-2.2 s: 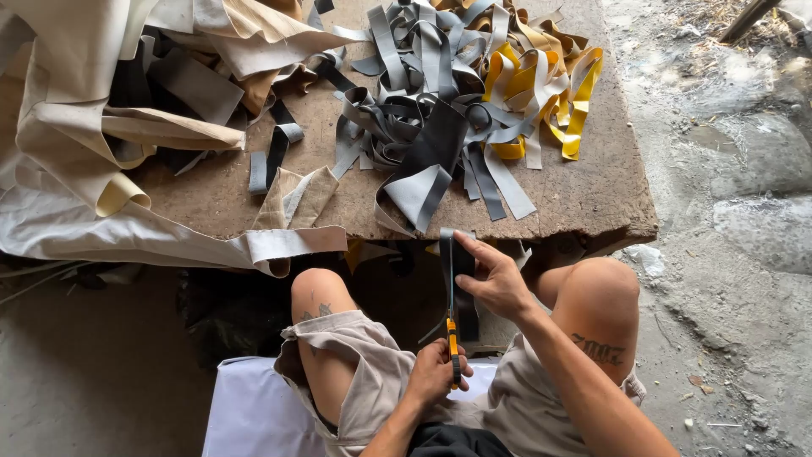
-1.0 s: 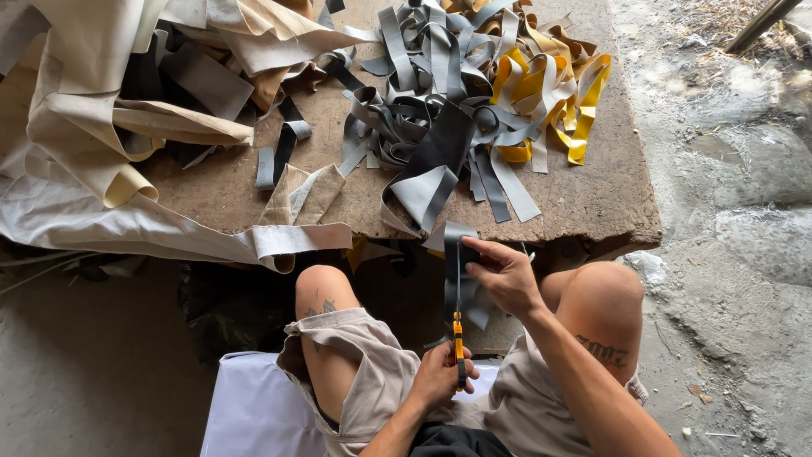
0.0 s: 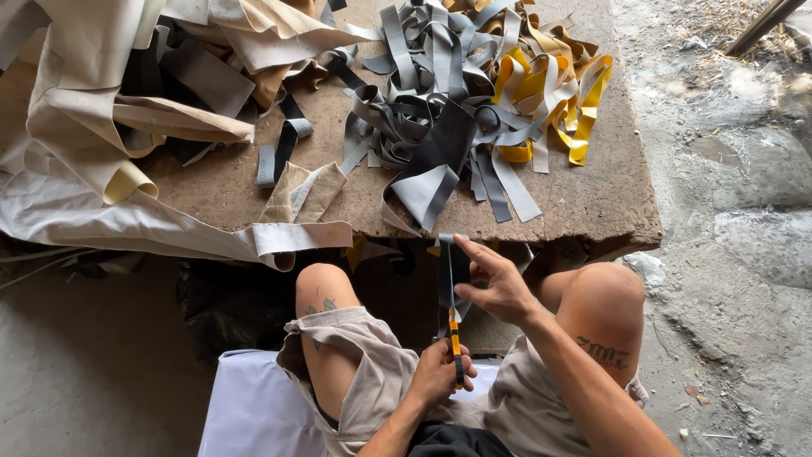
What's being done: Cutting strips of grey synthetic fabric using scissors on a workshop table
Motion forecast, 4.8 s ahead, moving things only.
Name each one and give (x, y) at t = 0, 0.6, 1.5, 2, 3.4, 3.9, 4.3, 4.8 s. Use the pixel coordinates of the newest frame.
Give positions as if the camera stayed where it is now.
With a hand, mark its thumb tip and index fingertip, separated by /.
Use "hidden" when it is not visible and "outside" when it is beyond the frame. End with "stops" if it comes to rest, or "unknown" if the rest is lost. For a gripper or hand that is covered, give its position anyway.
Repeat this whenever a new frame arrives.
narrow dark grey fabric strip: (454, 264) (464, 262) (462, 251) (460, 259) (474, 269) (474, 267) (462, 280) (452, 290)
right hand: (458, 291)/(457, 235) (456, 281)/(461, 236) (468, 290)/(463, 232) (463, 287)/(462, 237) (455, 279)/(454, 277) (456, 284)/(454, 279) (445, 299)/(443, 284) (441, 313)/(436, 295)

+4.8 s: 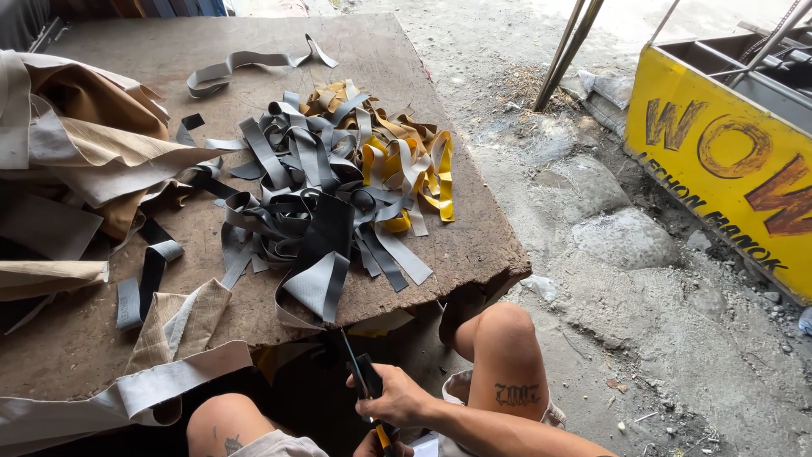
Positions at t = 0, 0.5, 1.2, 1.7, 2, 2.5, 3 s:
yellow and black scissors: (381, 432) (366, 425) (349, 416) (343, 416) (338, 419) stops
narrow dark grey fabric strip: (367, 378) (407, 323) (434, 299) (425, 437) (417, 391) (372, 385) (357, 95)
right hand: (361, 407)/(352, 389) (382, 334)/(384, 324) (418, 304)/(416, 302) (425, 450)/(424, 450) (408, 367)/(411, 367) (384, 391)/(388, 396) (379, 87)/(381, 82)

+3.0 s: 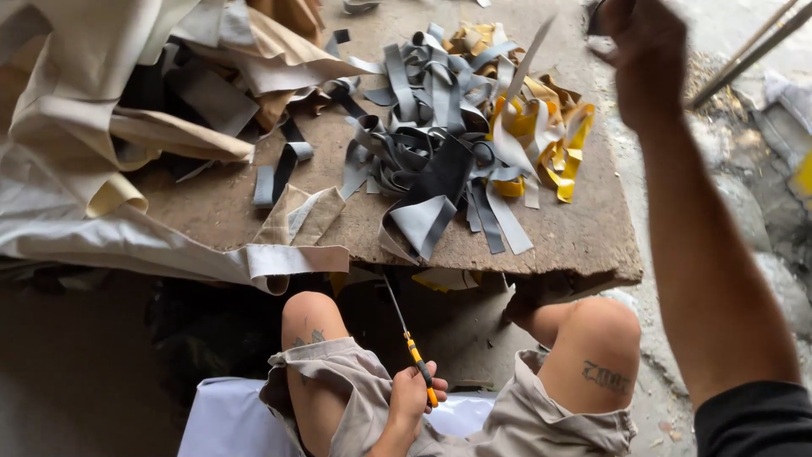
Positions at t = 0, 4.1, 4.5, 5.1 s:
yellow and black scissors: (412, 348) hidden (445, 353) (463, 371)
wide two-tone grey fabric piece: (431, 201) (451, 254) (448, 268) (475, 235)
right hand: (588, 28)/(592, 21) (482, 308)/(458, 291) (475, 289)/(453, 274) (512, 246)/(514, 216)

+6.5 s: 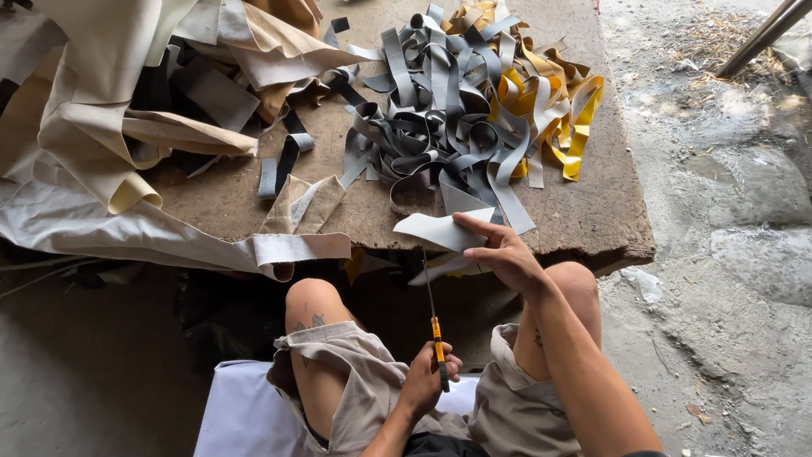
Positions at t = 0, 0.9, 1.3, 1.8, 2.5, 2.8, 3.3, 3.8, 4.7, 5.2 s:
yellow and black scissors: (435, 330) (453, 331) stops
wide two-tone grey fabric piece: (447, 232) (449, 255) (451, 253) (447, 257) (446, 267) (450, 264) (446, 268) (442, 264) (448, 263) (440, 268)
left hand: (455, 363)/(453, 352) (467, 369)/(466, 364) (466, 373)/(464, 366) (467, 370)/(464, 363) (470, 376)/(464, 366) (466, 375)/(466, 371) (467, 378)/(467, 372) (469, 372)/(466, 364) stops
right hand: (464, 256)/(454, 218) (462, 292)/(453, 231) (464, 288)/(456, 228) (460, 294)/(450, 234) (461, 296)/(453, 230) (462, 273)/(456, 236) (466, 295)/(458, 228) (458, 295)/(452, 232) (466, 268)/(463, 226) (468, 269)/(470, 217)

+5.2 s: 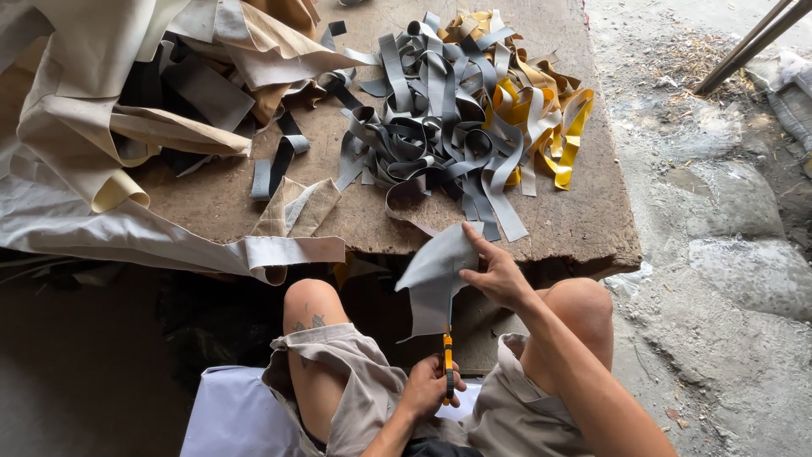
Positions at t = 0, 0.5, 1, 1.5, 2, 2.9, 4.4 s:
wide two-tone grey fabric piece: (435, 273) (423, 287) (421, 308) (418, 302) (515, 7) (443, 182) (428, 247)
right hand: (463, 274)/(465, 223) (454, 300)/(444, 240) (428, 310)/(432, 278) (428, 302)/(430, 295) (541, 18)/(535, 25) (453, 222)/(445, 198) (443, 271)/(434, 241)

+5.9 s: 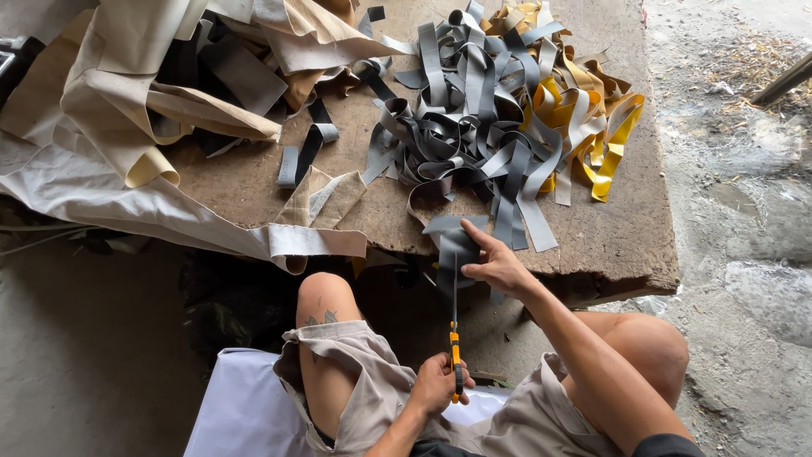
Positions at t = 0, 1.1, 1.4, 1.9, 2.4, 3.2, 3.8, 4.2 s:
yellow and black scissors: (454, 338) (453, 339) (444, 350) (456, 343) (453, 337) (457, 338) (478, 355) (479, 358)
wide two-tone grey fabric piece: (454, 248) (434, 265) (423, 296) (486, 188) (490, 146) (496, 245) (497, 271) (496, 276)
left hand: (466, 371)/(465, 371) (464, 368)/(464, 367) (459, 353)/(460, 351) (462, 377)/(464, 380) (461, 376)/(463, 375) (469, 382)/(466, 369) (476, 396)/(474, 387) (478, 400)/(476, 389)
right hand: (464, 271)/(462, 219) (436, 281)/(447, 256) (424, 319)/(431, 298) (503, 181)/(511, 171) (501, 135)/(496, 118) (517, 256)/(495, 229) (540, 309)/(494, 280) (535, 318)/(495, 290)

